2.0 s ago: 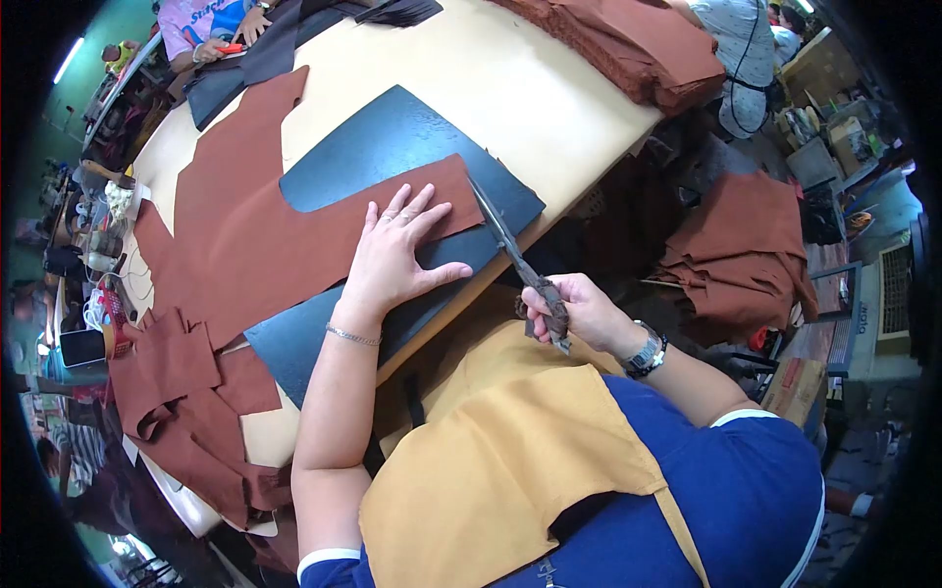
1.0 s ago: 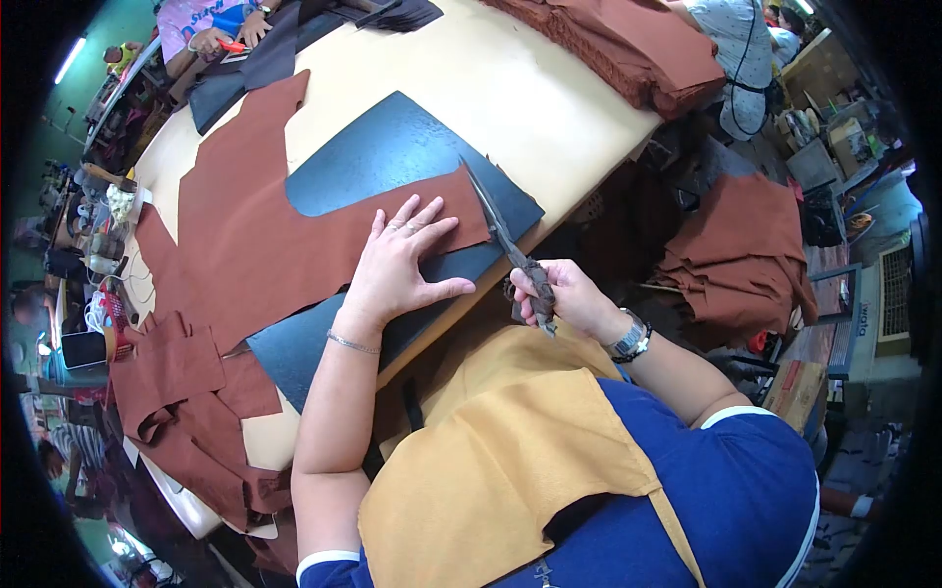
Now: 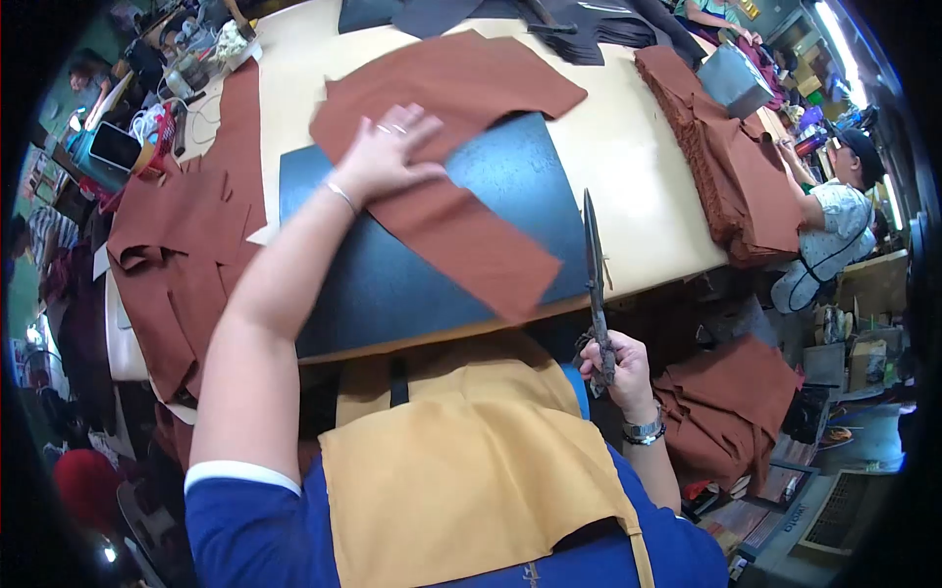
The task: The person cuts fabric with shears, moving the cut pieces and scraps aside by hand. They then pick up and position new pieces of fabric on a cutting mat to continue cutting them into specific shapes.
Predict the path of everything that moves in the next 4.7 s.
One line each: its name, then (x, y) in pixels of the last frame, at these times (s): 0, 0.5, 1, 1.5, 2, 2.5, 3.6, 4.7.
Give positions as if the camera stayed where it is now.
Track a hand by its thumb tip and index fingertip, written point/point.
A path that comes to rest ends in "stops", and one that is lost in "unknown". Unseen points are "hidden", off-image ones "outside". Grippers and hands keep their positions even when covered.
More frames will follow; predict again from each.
large metal shears: (598, 306) (577, 344) (552, 350) (552, 347) (542, 336) (534, 332) (519, 321) (518, 327)
rust-brown shaped fabric panel: (419, 100) (367, 129) (378, 129) (380, 125) (380, 123) (375, 127) hidden (378, 167)
left hand: (438, 180)/(432, 124) (419, 348)/(431, 269) (436, 328)/(453, 310) (438, 332)/(454, 311) (438, 333)/(455, 313) (438, 338)/(448, 307) unknown
right hand: (588, 347)/(586, 356) (608, 382)/(602, 394) (588, 385)/(583, 397) (577, 390)/(583, 398) (566, 379)/(571, 387) (552, 370)/(557, 379) (543, 356)/(550, 367) (542, 357)/(548, 370)

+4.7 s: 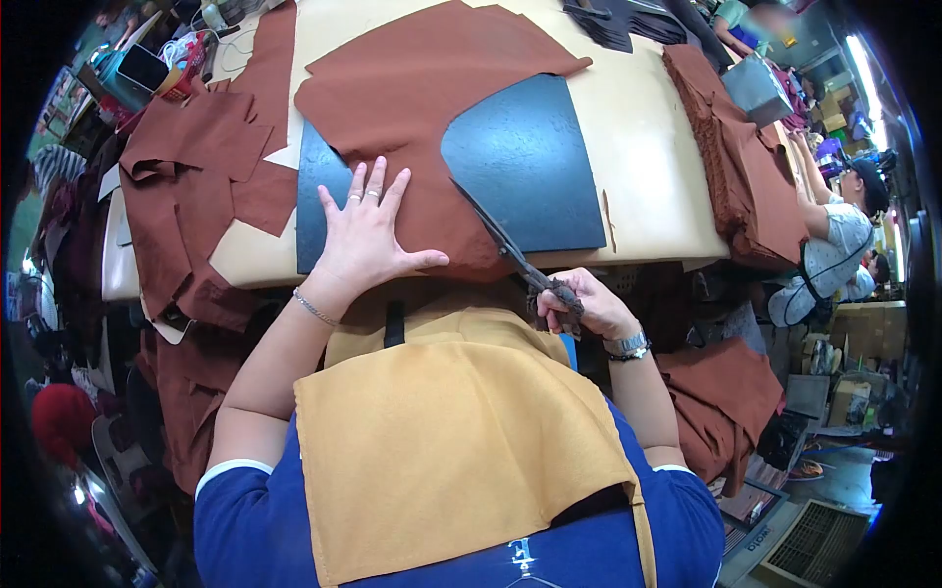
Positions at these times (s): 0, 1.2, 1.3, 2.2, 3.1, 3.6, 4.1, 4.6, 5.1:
rust-brown shaped fabric panel: (409, 96) hidden hidden hidden hidden (415, 116) (413, 103) hidden hidden
right hand: (542, 296)/(546, 313) (539, 296)/(544, 309) (541, 302)/(544, 312) (519, 285)/(523, 303) (516, 284)/(519, 306) (520, 291)/(524, 311) (517, 281)/(521, 306) stops

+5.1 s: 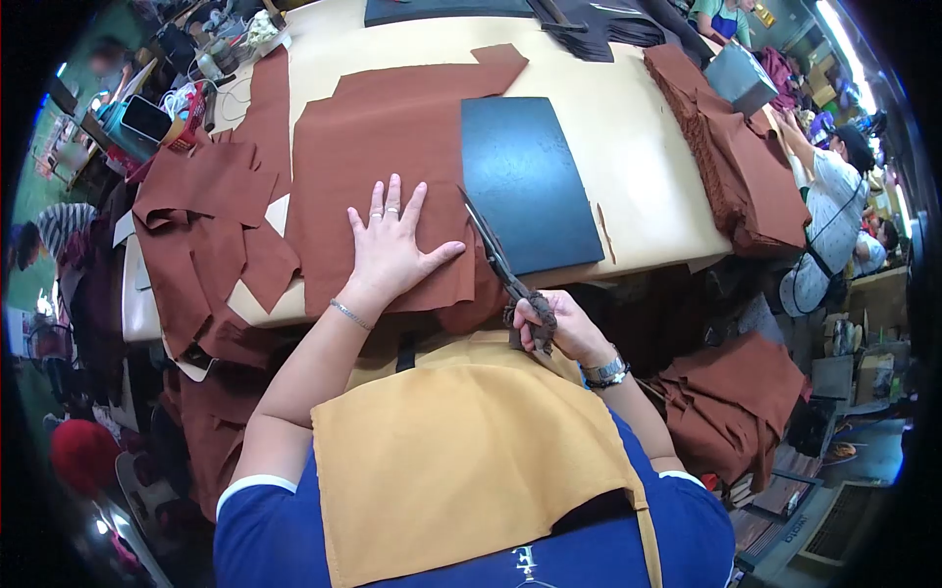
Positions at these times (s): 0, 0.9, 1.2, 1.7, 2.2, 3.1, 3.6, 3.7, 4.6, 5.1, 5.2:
rust-brown shaped fabric panel: hidden (393, 187) (392, 190) (395, 196) (397, 201) (402, 202) (401, 199) (402, 198) (409, 231) (419, 229) (422, 223)

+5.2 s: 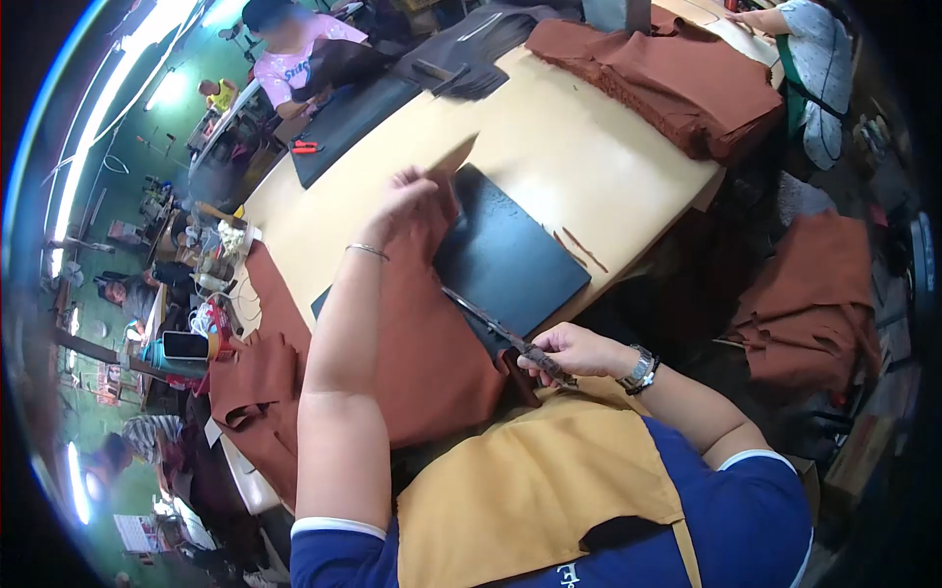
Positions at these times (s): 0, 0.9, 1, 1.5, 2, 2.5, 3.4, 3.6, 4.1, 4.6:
rust-brown shaped fabric panel: (421, 341) (429, 354) (430, 356) (422, 355) (412, 354) (431, 352) (434, 358) (437, 363) (442, 362) (446, 362)
left hand: (433, 186)/(429, 179) (446, 338)/(407, 284) (446, 339)/(407, 286) unknown

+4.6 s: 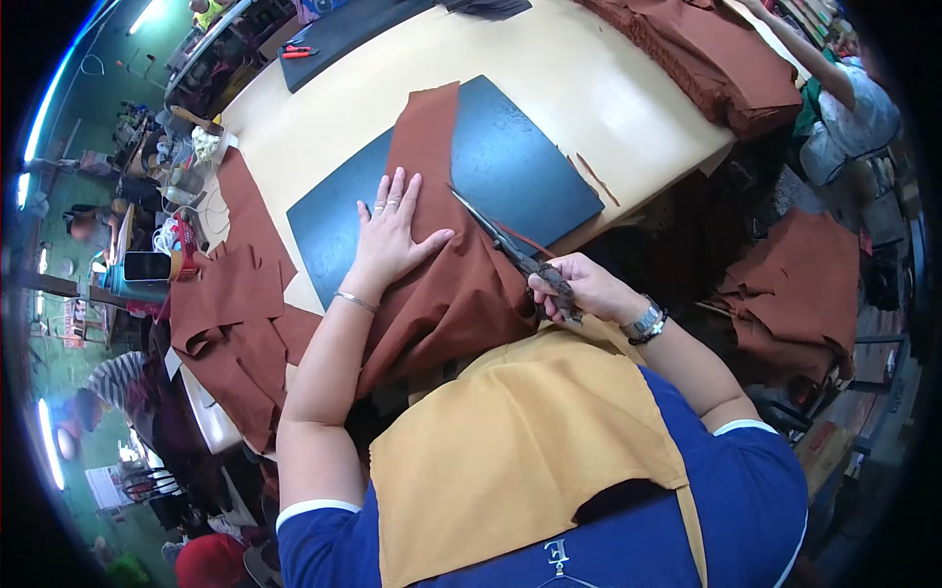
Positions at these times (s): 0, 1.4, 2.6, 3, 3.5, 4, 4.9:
large metal shears: (523, 260) (521, 253) (522, 251) (519, 246) (518, 246) (515, 240) (582, 260)
rust-brown shaped fabric panel: (439, 279) (458, 281) hidden hidden (474, 279) (473, 268) (455, 295)
right hand: (530, 275)/(542, 299) (538, 268)/(545, 292) (532, 270)/(536, 295) (528, 264)/(530, 290) (521, 262)/(522, 286) (520, 254)/(519, 281) (619, 265)/(609, 300)

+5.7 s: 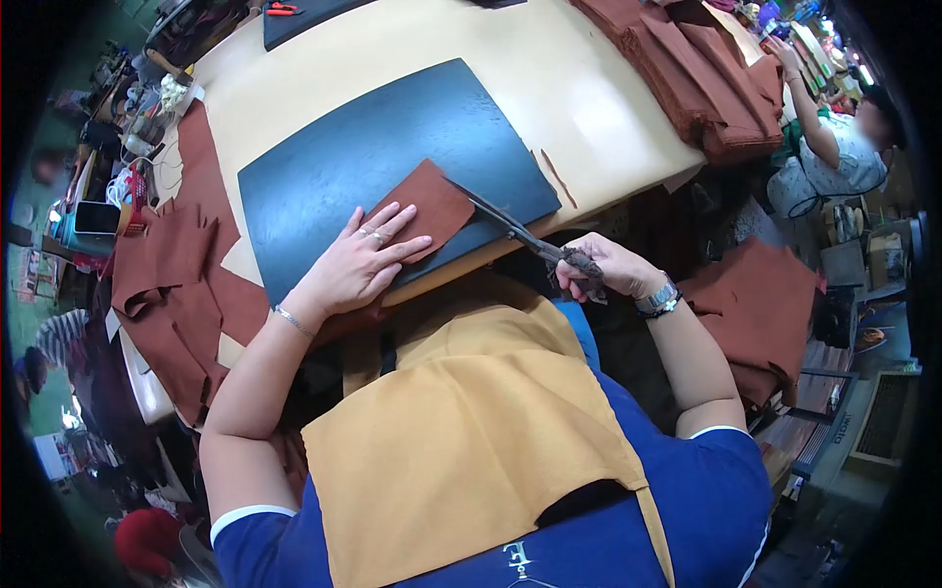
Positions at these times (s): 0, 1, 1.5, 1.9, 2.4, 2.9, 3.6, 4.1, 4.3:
large metal shears: (536, 243) (539, 247) (539, 249) (531, 240) (525, 234) (519, 227) (520, 164) (527, 114) (531, 112)
rust-brown shaped fabric panel: (415, 228) (418, 227) (418, 226) (416, 220) (414, 222) (414, 221) (401, 236) (223, 280) (141, 282)
left hand: (391, 264)/(426, 240) (396, 268)/(430, 243) (396, 267)/(430, 242) (394, 269)/(431, 244) (393, 269)/(431, 244) (393, 270)/(431, 245) (392, 262)/(419, 242) (62, 187)/(64, 190) unknown
right hand: (557, 268)/(567, 283) (556, 278)/(562, 288) (561, 281)/(569, 292) (555, 278)/(561, 285) (544, 266)/(554, 276) (537, 256)/(546, 267) (541, 180)/(546, 203) (540, 139)/(535, 158) (536, 137)/(531, 153)

